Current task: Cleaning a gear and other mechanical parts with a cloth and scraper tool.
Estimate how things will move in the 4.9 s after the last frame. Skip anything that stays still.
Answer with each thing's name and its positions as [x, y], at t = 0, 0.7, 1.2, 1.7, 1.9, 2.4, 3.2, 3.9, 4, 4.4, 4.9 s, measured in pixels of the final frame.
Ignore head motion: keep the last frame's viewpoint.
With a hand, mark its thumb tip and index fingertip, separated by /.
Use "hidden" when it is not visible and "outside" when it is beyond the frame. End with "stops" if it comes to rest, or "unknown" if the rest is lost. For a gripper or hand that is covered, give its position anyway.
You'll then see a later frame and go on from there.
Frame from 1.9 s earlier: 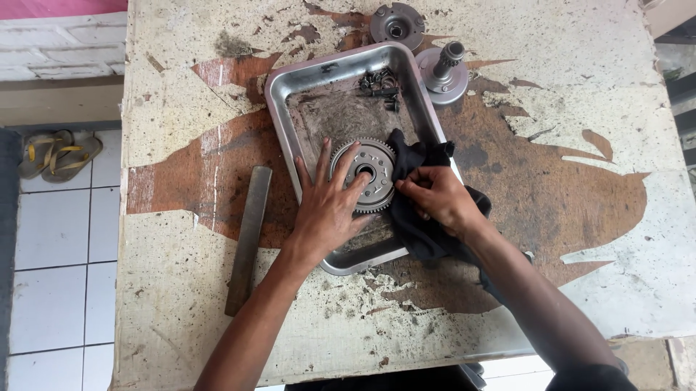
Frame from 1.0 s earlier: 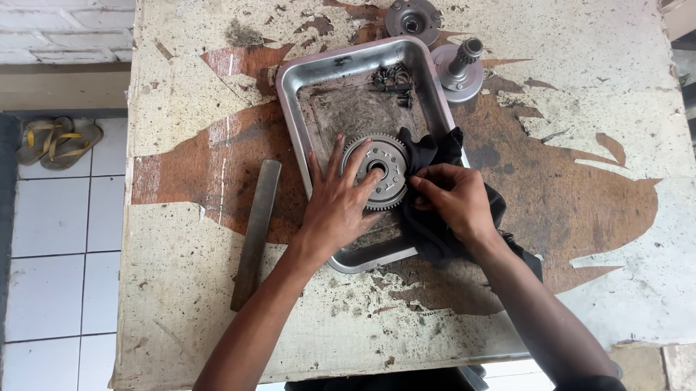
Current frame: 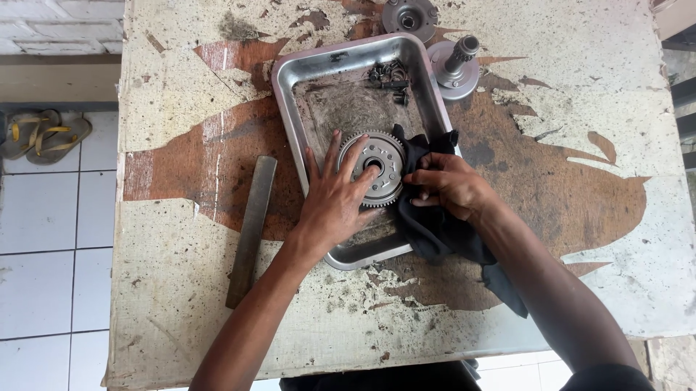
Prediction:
black cloth: [447, 214] [446, 215] [453, 222] [455, 217] [452, 223] [449, 216] [449, 205] [486, 172] [473, 184] [457, 177] [468, 187]
left hand: [377, 207]/[373, 175] [370, 210]/[373, 174] [361, 208]/[370, 173] [362, 208]/[371, 171] [364, 208]/[370, 172] [366, 210]/[371, 173] [356, 207]/[369, 173] [357, 212]/[367, 175] [358, 212]/[367, 177] [350, 212]/[366, 178] [352, 211]/[370, 179]
right hand: [408, 180]/[417, 171] [405, 173]/[414, 164] [404, 175]/[411, 159] [404, 161]/[411, 145] [401, 175]/[407, 163] [406, 181]/[412, 160] [405, 156]/[407, 150] [477, 117]/[478, 109] [402, 155]/[400, 142] [390, 176]/[366, 150] [390, 193]/[382, 163]

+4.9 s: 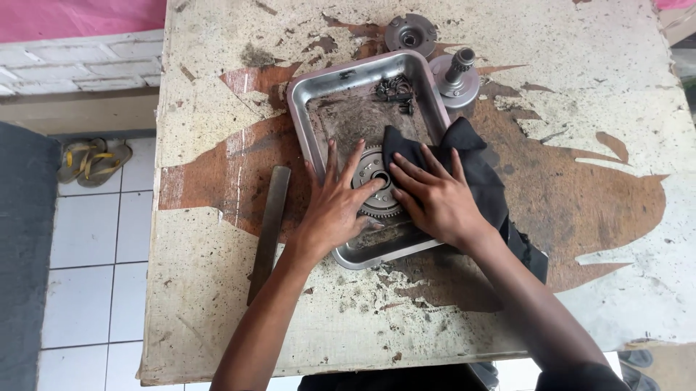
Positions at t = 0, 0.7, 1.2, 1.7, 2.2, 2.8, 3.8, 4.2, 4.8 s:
black cloth: [471, 188] [465, 196] [606, 234] [566, 222] stops
long flat scraper brush: [269, 236] [269, 236] [270, 248] [373, 281] [461, 237] [458, 217] [440, 215] [427, 181] [429, 197]
left hand: [365, 215]/[381, 184] [307, 210]/[286, 171] [278, 218]/[245, 170] [383, 239]/[363, 202] [397, 217]/[378, 177] [383, 212]/[378, 178] [408, 211]/[382, 175] [404, 211]/[380, 174] [400, 212]/[386, 173]
right hand: [398, 195]/[390, 168] [459, 250]/[476, 209] [667, 229]/[659, 231] [380, 328]/[394, 251] [445, 244]/[482, 166] [452, 201]/[450, 160] [417, 191]/[425, 158] [410, 151]/[411, 122] [407, 172]/[407, 141]

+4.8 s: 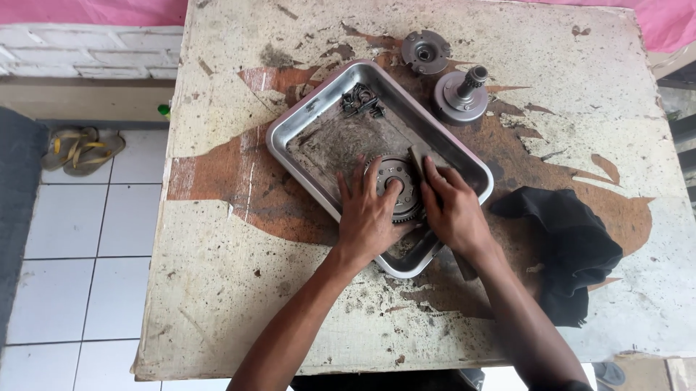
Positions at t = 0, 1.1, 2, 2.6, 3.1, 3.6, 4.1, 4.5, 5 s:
long flat scraper brush: [442, 213] [449, 215] [446, 220] [445, 218] [444, 222] [447, 225] [441, 220] [439, 208] [454, 199]
left hand: [407, 226]/[396, 186] [408, 225]/[395, 189] [410, 226]/[387, 177] [419, 219]/[401, 183] [415, 217]/[401, 184] [413, 215]/[400, 184] [416, 216]/[400, 185] [412, 216]/[399, 185] [367, 189]/[379, 170]
right hand: [421, 188]/[421, 158] [423, 195]/[424, 162] [428, 203]/[430, 165] [428, 199]/[426, 167] [428, 205]/[427, 169] [430, 210]/[427, 173] [428, 206]/[424, 170] [424, 195]/[418, 162] [438, 186]/[444, 151]

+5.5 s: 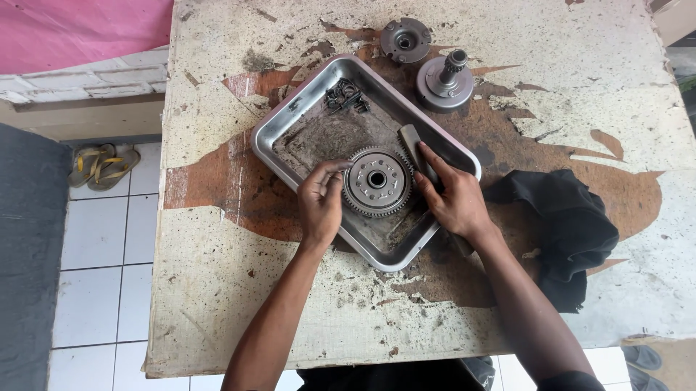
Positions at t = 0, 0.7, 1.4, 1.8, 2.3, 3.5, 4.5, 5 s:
long flat scraper brush: [436, 191] [433, 202] [430, 199] [437, 201] [434, 204] [415, 202] [419, 207] [416, 193]
left hand: [340, 176]/[353, 163] [389, 213]/[382, 169] [394, 203]/[367, 165] [390, 208]/[369, 167] [401, 213]/[371, 171] [400, 206]/[374, 175] stops
right hand: [420, 179]/[422, 145] [420, 185]/[422, 153] [417, 180]/[427, 146] [421, 182]/[425, 153] [414, 185]/[421, 154] [396, 186]/[397, 153] [401, 190]/[404, 154] [399, 177]/[400, 146]

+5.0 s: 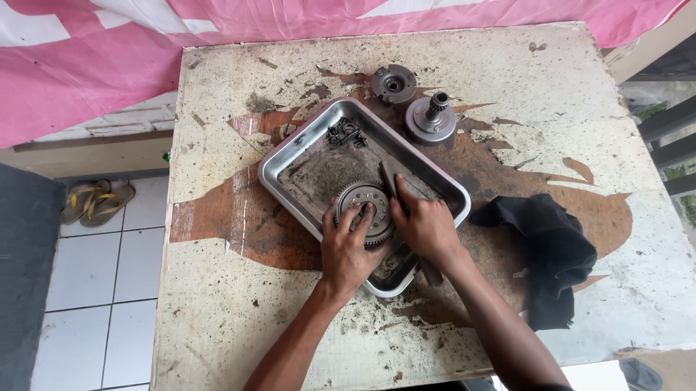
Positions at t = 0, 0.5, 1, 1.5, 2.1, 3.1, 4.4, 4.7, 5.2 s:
long flat scraper brush: [410, 223] [410, 232] [421, 247] [410, 242] [415, 252] [411, 237] [411, 256] [406, 245] [405, 236]
right hand: [394, 208]/[393, 179] [390, 218]/[389, 185] [399, 235]/[398, 203] [388, 228]/[390, 191] [399, 234]/[401, 207] [388, 211]/[390, 181] [389, 223]/[393, 197] [385, 213]/[387, 186] [384, 204]/[387, 178]

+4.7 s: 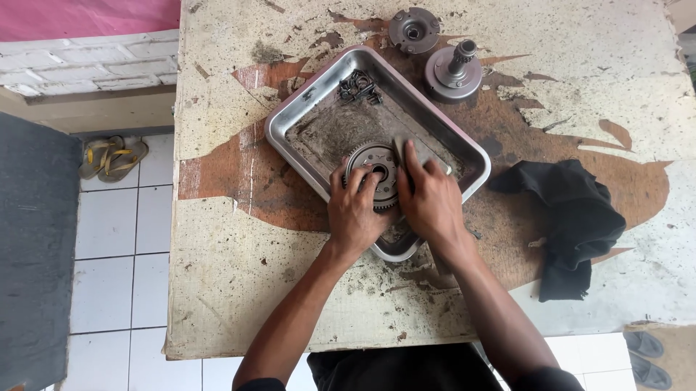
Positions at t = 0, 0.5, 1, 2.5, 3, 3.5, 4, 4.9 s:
long flat scraper brush: [421, 206] [420, 197] [421, 190] [423, 189] [420, 188] [419, 178] [419, 187] [423, 192]
right hand: [400, 172]/[404, 142] [400, 163]/[405, 133] [399, 157]/[404, 125] [400, 154]/[406, 126] [399, 151]/[407, 123] [398, 140]/[407, 114] [398, 151]/[405, 124] [401, 158]/[405, 130]

